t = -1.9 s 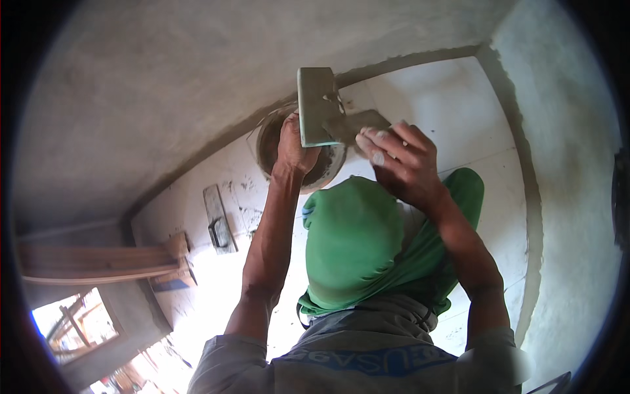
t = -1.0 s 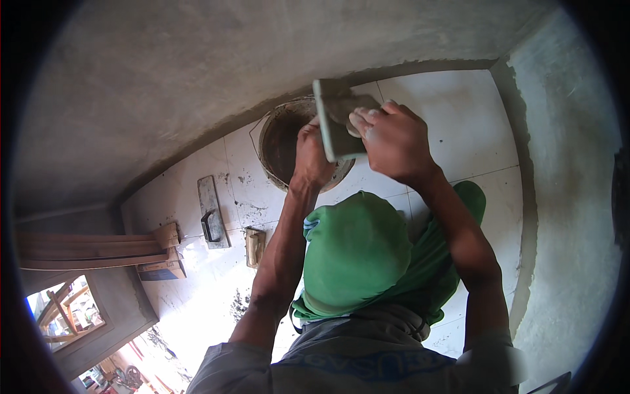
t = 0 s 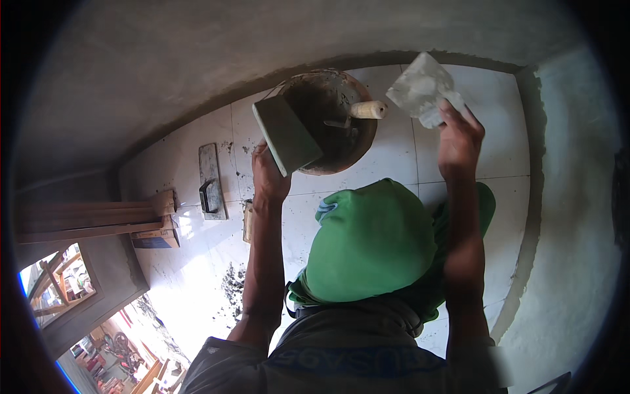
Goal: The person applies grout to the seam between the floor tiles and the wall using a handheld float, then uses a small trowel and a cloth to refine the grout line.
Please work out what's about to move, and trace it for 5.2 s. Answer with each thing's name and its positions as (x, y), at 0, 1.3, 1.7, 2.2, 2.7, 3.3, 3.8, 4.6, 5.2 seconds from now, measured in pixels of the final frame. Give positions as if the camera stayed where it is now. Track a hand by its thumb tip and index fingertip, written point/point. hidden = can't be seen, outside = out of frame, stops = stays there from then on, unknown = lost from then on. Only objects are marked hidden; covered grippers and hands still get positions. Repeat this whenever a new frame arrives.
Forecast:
light green plastering float: (286, 135) (304, 120) (262, 124) (348, 73) (503, 103) (516, 90) (521, 93) (529, 177) (527, 138)
flat metal scraper: (421, 89) (370, 72) (415, 161) (433, 159) stops
left hand: (277, 142)/(288, 131) (285, 124)/(302, 114) (249, 139)/(267, 125) (335, 81)/(348, 73) (505, 93)/(504, 98) (516, 84)/(515, 82) (520, 88)/(519, 83) (527, 161)/(523, 159) (522, 167)/(518, 169)
right hand: (444, 105)/(438, 95) (382, 82)/(387, 82) (417, 159)/(413, 159) (431, 154)/(428, 154) (504, 232)/(509, 237) (500, 249)/(508, 254) (501, 245)/(508, 250) stops

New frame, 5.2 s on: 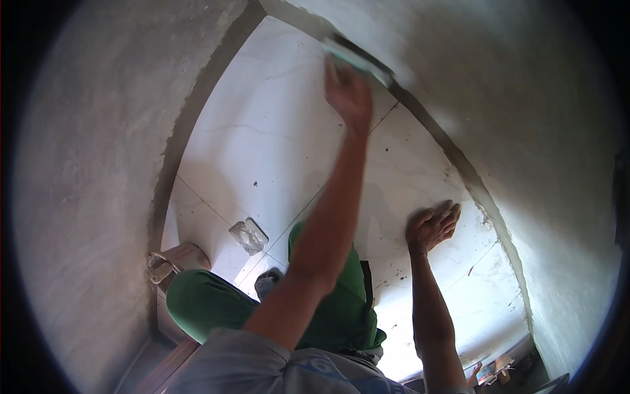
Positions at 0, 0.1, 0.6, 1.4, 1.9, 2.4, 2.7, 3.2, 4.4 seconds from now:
light green plastering float: (358, 61) (368, 70) (429, 121) (438, 124) (401, 83) (331, 36) (358, 45) (326, 30) (283, 261)
left hand: (382, 105)/(382, 109) (379, 97)/(377, 94) (409, 112)/(396, 97) (416, 112)/(406, 104) (385, 78)/(371, 67) (336, 48)/(330, 42) (351, 48)/(343, 40) (316, 34)/(314, 37) (276, 270)/(286, 234)
right hand: (433, 210)/(454, 201) (430, 208)/(452, 199) (436, 212)/(456, 204) (436, 212)/(457, 205) (436, 212)/(457, 204) (433, 209)/(454, 201) (436, 210)/(457, 203) (430, 209)/(452, 198) (364, 311)/(378, 300)

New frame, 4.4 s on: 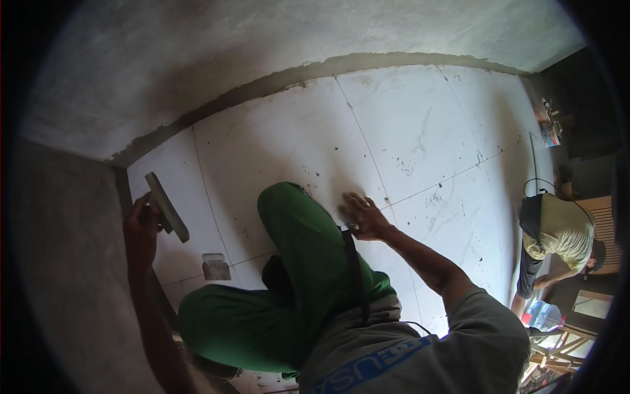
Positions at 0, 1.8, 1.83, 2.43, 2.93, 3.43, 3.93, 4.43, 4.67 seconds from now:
light green plastering float: (166, 208) (280, 172) (289, 170) (340, 171) (346, 178) (361, 176) (358, 177) (355, 178) (339, 181)
left hand: (156, 206)/(154, 193) (202, 196)/(215, 191) (197, 195)/(213, 194) (219, 194)/(236, 205) (225, 192)/(242, 204) (220, 193)/(237, 204) (221, 193)/(238, 205) (223, 196)/(240, 206) (214, 199)/(231, 208)
right hand: (349, 226)/(343, 208) (283, 184)/(278, 178) (293, 182)/(287, 179) (361, 175)/(341, 182) (363, 179)/(349, 195) (369, 181)/(359, 196) (366, 181)/(355, 193) (363, 184)/(358, 186) (353, 182)/(344, 185)

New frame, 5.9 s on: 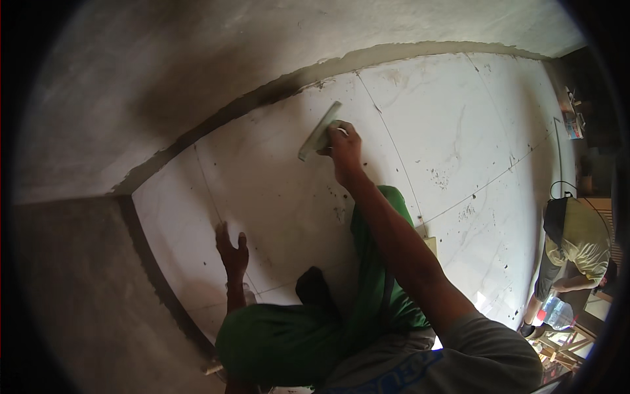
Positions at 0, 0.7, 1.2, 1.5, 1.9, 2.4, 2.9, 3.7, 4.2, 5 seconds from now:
light green plastering float: (320, 131) (253, 97) (252, 108) (366, 42) (326, 59) (289, 93) (385, 61) (318, 63) (316, 77) (328, 73)
left hand: (241, 235)/(225, 223) (221, 213)/(207, 206) (221, 210)/(206, 203) (222, 210)/(207, 203) (221, 212)/(206, 205) (215, 217)/(200, 213) (227, 202)/(211, 194) (219, 212)/(200, 207) (224, 206)/(205, 201) (222, 209)/(203, 203)
right hand: (331, 126)/(328, 124) (260, 93)/(278, 85) (257, 102)/(267, 96) (373, 42)/(382, 45) (339, 57)/(351, 54) (299, 86)/(309, 85) (375, 64)/(384, 66) (330, 63)/(338, 58) (327, 74)/(333, 71) (332, 71)/(332, 76)

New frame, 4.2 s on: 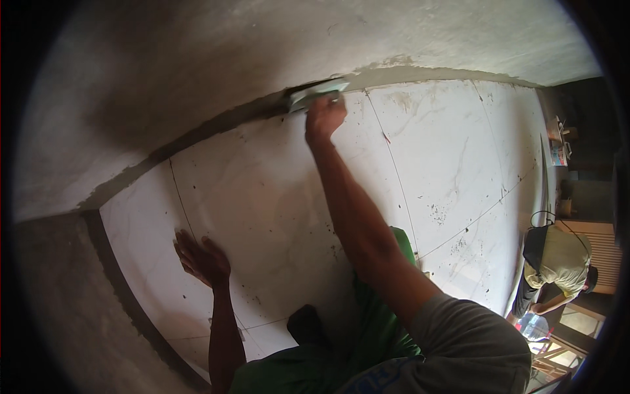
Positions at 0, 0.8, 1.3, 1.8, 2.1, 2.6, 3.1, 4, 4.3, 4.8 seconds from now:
light green plastering float: (318, 94) (331, 89) (336, 76) (356, 78) (366, 79) (394, 80) (374, 79) (343, 76) (303, 104) (231, 145)
right hand: (332, 92)/(337, 88) (337, 89)/(334, 93) (347, 78)/(346, 79) (368, 77)/(370, 77) (381, 77)/(376, 83) (393, 81)/(389, 84) (382, 78)/(379, 83) (350, 76)/(335, 83) (316, 102)/(310, 113) (246, 138)/(250, 135)

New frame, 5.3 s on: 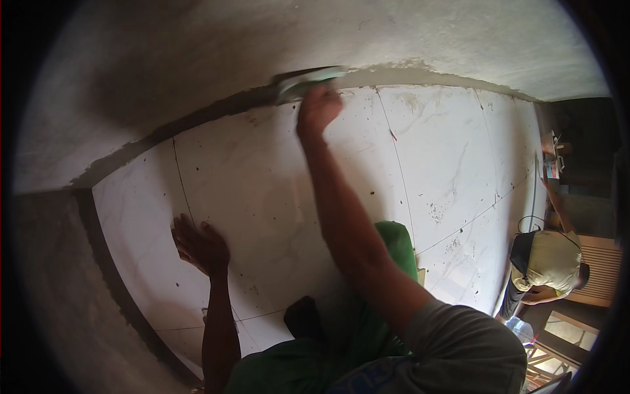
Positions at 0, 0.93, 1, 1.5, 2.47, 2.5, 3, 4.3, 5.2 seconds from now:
light green plastering float: (308, 82) (338, 102) (345, 101) (282, 190) (283, 216) stops
flat metal scraper: (228, 324) (228, 324) (228, 324) (228, 324) (228, 324) (228, 324) (219, 310) (353, 42) (359, 48)
left hand: (202, 224)/(180, 216) (200, 226)/(178, 217) (201, 226)/(178, 218) (201, 221)/(178, 214) (210, 242)/(193, 236) (214, 247)/(197, 240) (235, 307)/(199, 309) (224, 234)/(203, 226) (226, 232)/(205, 224)
right hand: (321, 82)/(318, 84) (342, 90)/(334, 87) (348, 89)/(341, 85) (291, 180)/(283, 170) (419, 268)/(427, 258) (425, 263)/(430, 256) (406, 235)/(404, 223) (376, 59)/(362, 49) (376, 69)/(364, 63)

